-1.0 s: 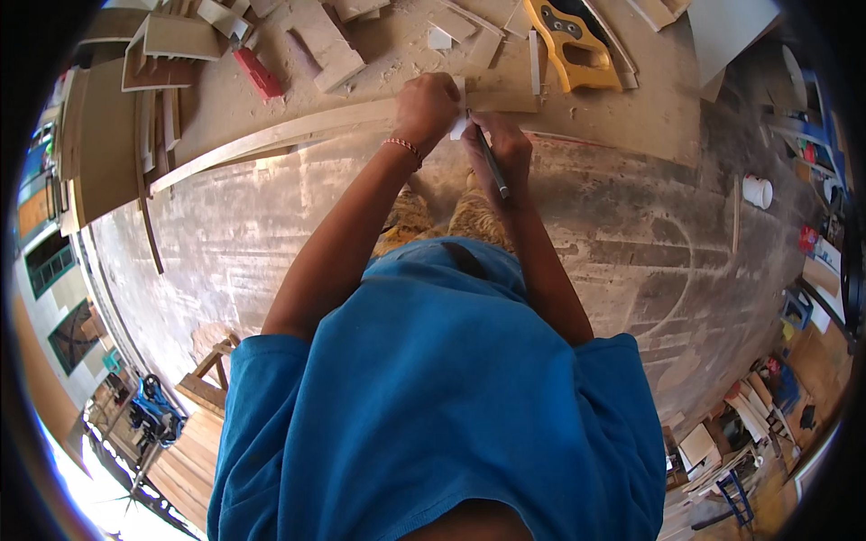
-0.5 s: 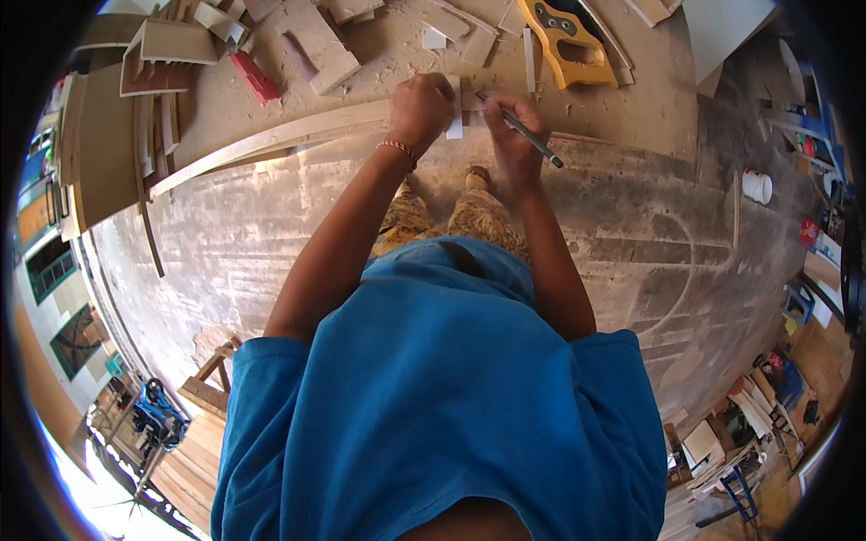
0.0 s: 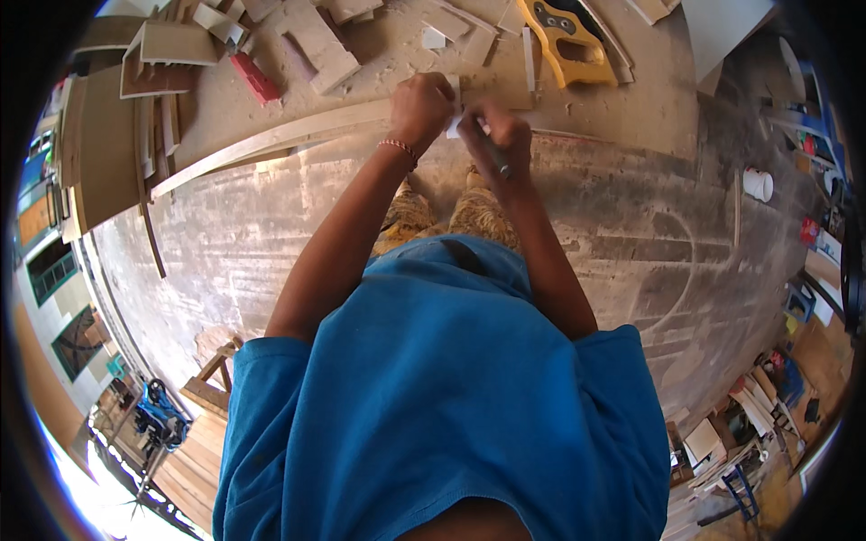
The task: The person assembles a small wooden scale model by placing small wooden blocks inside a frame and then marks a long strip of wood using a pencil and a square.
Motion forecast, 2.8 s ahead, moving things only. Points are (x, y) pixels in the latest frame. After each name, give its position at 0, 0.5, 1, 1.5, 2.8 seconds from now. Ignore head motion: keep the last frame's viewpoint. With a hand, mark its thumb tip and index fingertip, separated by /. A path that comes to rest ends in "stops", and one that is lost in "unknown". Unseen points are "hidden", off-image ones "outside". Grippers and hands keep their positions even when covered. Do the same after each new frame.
dark pencil: (492, 147) (490, 138) (513, 136) (519, 124) hidden
small white square tool: (453, 107) (454, 107) (452, 95) (420, 53) (420, 53)
yellow-handled hand saw: (558, 23) (558, 23) (558, 23) (558, 23) outside
left hand: (446, 103)/(444, 99) (445, 113)/(448, 100) (454, 118)/(445, 96) (424, 94)/(420, 76) (431, 121)/(438, 106)
right hand: (465, 115)/(470, 112) (463, 109)/(470, 109) (511, 115)/(502, 94) (517, 101)/(508, 95) (554, 84)/(559, 53)

